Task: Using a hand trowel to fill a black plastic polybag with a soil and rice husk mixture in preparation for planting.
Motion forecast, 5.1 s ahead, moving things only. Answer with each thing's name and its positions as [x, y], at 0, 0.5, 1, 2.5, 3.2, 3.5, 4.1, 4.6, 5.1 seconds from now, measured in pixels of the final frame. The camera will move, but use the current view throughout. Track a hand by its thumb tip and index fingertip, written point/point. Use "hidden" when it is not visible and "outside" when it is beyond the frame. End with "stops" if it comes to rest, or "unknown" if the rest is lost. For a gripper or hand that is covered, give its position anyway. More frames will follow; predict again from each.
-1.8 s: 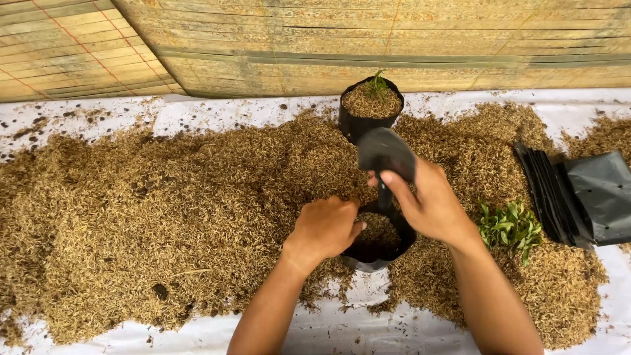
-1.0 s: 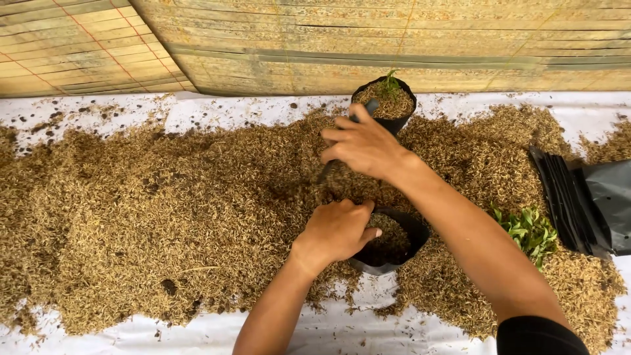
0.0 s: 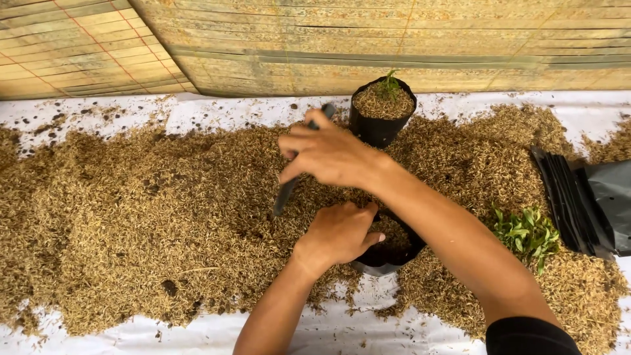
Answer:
dark grey hand trowel: [298, 170] [340, 169] [361, 132] [415, 180] [420, 178] [432, 209] [429, 199] [402, 191] [402, 186]
left hand: [379, 242]/[371, 219] [379, 241]/[372, 216] [378, 240]/[369, 213] [345, 212]/[342, 203] [333, 209]/[350, 193] [328, 209]/[345, 203] [333, 206]/[343, 211] [328, 222]/[332, 219] [332, 200]/[348, 184]
right hand: [306, 171]/[289, 182] [360, 165]/[327, 168] [391, 136]/[363, 132] [431, 178]/[423, 169] [428, 175]/[424, 176] [433, 203]/[446, 210] [446, 193]/[452, 204] [415, 186]/[415, 189] [420, 182]/[409, 178]

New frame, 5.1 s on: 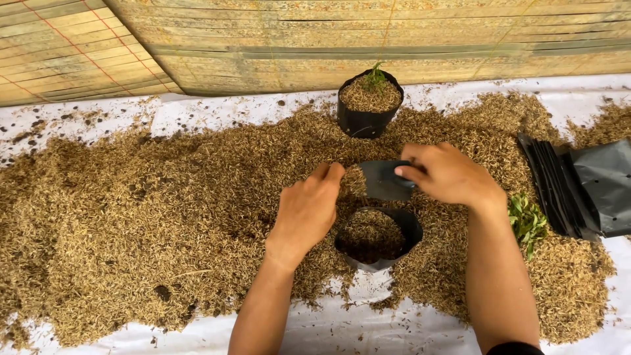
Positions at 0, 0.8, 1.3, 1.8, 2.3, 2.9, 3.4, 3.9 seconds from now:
dark grey hand trowel: [392, 179] [442, 185] [392, 211] [373, 224] [382, 216] [393, 210] [405, 209] [411, 209]
left hand: [322, 197]/[338, 180] [345, 219]/[338, 219] [348, 221]/[343, 219] [346, 214]/[344, 222] [351, 214]/[355, 217] [364, 214]/[365, 209] [369, 212]/[373, 211] [372, 203]/[372, 211]
right hand: [409, 175]/[399, 172] [421, 199]/[417, 191] [391, 211]/[383, 207] [369, 226]/[358, 223] [381, 217]/[371, 214] [386, 214]/[380, 211] [401, 212]/[399, 206] [404, 208]/[402, 200]

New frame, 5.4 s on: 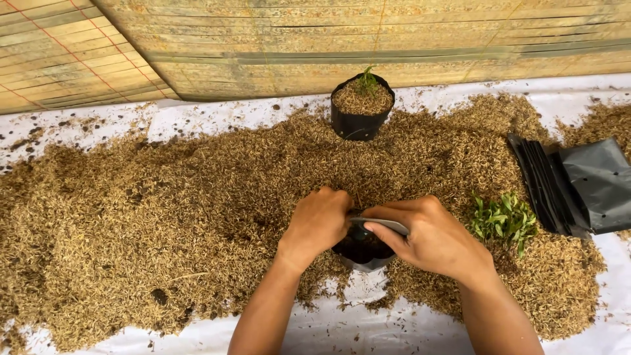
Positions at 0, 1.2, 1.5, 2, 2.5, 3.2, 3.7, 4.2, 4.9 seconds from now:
dark grey hand trowel: [373, 225] [396, 227] [385, 238] [365, 244] [375, 232] [378, 223] [363, 233] [378, 212] [380, 202]
left hand: [347, 223]/[344, 217] [342, 253]/[347, 226] [336, 251]/[346, 220] [336, 256]/[352, 224] [341, 253]/[349, 222] [342, 225]/[338, 219] [336, 223]/[335, 222] [343, 219]/[340, 222] [342, 221]/[340, 229]
right hand: [366, 228]/[362, 224] [389, 233]/[381, 226] [376, 241]/[372, 236] [354, 246]/[353, 243] [370, 232]/[368, 228] [373, 224]/[370, 219] [357, 235]/[356, 232] [377, 214]/[375, 209] [374, 212]/[365, 208]

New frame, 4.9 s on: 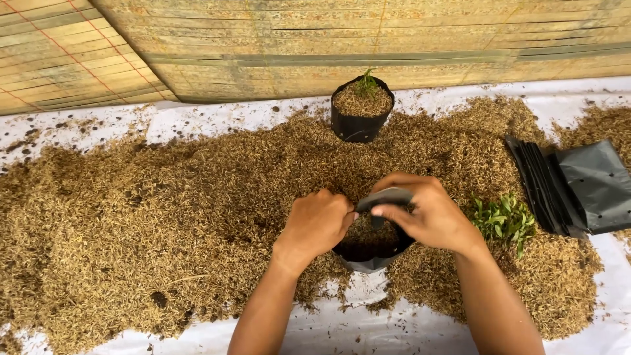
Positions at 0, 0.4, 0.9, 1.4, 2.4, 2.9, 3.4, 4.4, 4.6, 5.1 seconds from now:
dark grey hand trowel: [383, 202] [413, 149] [401, 171] [399, 172] [409, 216] [427, 186] [400, 215] [370, 223] [366, 224] [372, 220]
left hand: [344, 221]/[342, 230] [349, 230]/[351, 219] [350, 233]/[350, 221] [346, 228]/[345, 218] [339, 211]/[335, 228] [346, 216]/[337, 228] [340, 223]/[335, 226] [344, 216]/[340, 223] [341, 216]/[339, 222] [345, 212]/[340, 219]
right hand: [376, 212]/[367, 209] [434, 159]/[420, 156] [417, 175]/[411, 171] [408, 176]/[402, 169] [407, 214]/[417, 218] [412, 207]/[408, 199] [395, 223]/[386, 218] [368, 222]/[358, 222] [366, 225]/[354, 222] [368, 220]/[359, 214]

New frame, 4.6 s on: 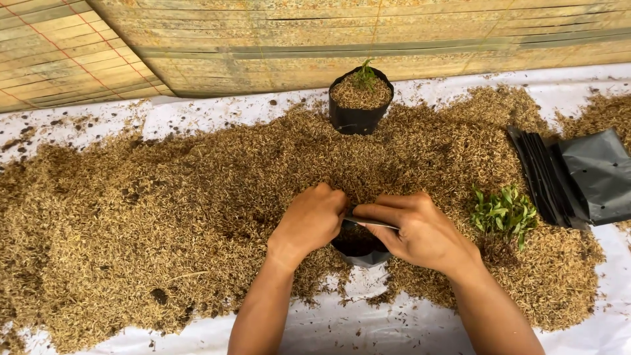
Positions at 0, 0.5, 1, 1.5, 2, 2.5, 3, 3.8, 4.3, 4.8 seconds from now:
dark grey hand trowel: [364, 221] [369, 216] [374, 213] [382, 208] [391, 211] [382, 216] [367, 231] [378, 227] [378, 236] [384, 227]
left hand: [339, 212]/[337, 218] [343, 208]/[338, 215] [349, 210]/[351, 212] [346, 216]/[348, 211] [338, 245]/[339, 220] [333, 240]/[335, 221] [343, 238]/[348, 228] [344, 241]/[349, 221] [348, 246]/[360, 210] [348, 245]/[355, 210]
right hand: [364, 222]/[352, 219] [365, 217]/[356, 211] [373, 214]/[365, 211] [380, 208]/[375, 204] [392, 212]/[387, 207] [382, 215]/[375, 207] [362, 229]/[356, 226] [373, 228]/[370, 227] [369, 241]/[369, 240] [374, 230]/[375, 228]

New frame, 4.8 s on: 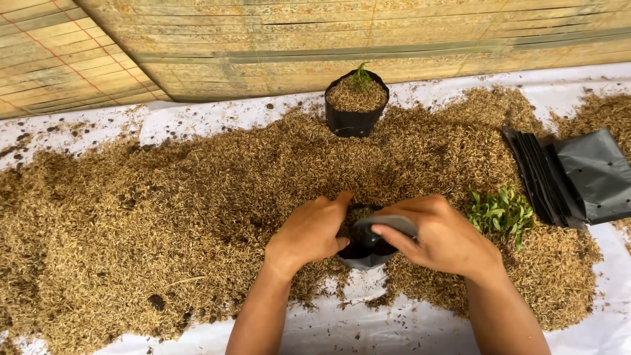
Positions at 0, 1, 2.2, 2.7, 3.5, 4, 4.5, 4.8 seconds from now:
dark grey hand trowel: [382, 228] [394, 216] [383, 166] [358, 169] [380, 162] [406, 206] [423, 173] [398, 198]
left hand: [346, 246]/[353, 211] [340, 238]/[344, 203] [314, 202]/[309, 188] [316, 203]/[313, 187] [318, 194]/[325, 180] [316, 192]/[329, 191] [353, 234]/[343, 216] [340, 225]/[340, 217]
right hand: [371, 231]/[372, 230] [389, 221]/[386, 215] [394, 166]/[389, 155] [358, 171]/[354, 164] [384, 164]/[383, 161] [404, 211]/[413, 216] [420, 191]/[411, 172] [381, 207]/[374, 203]

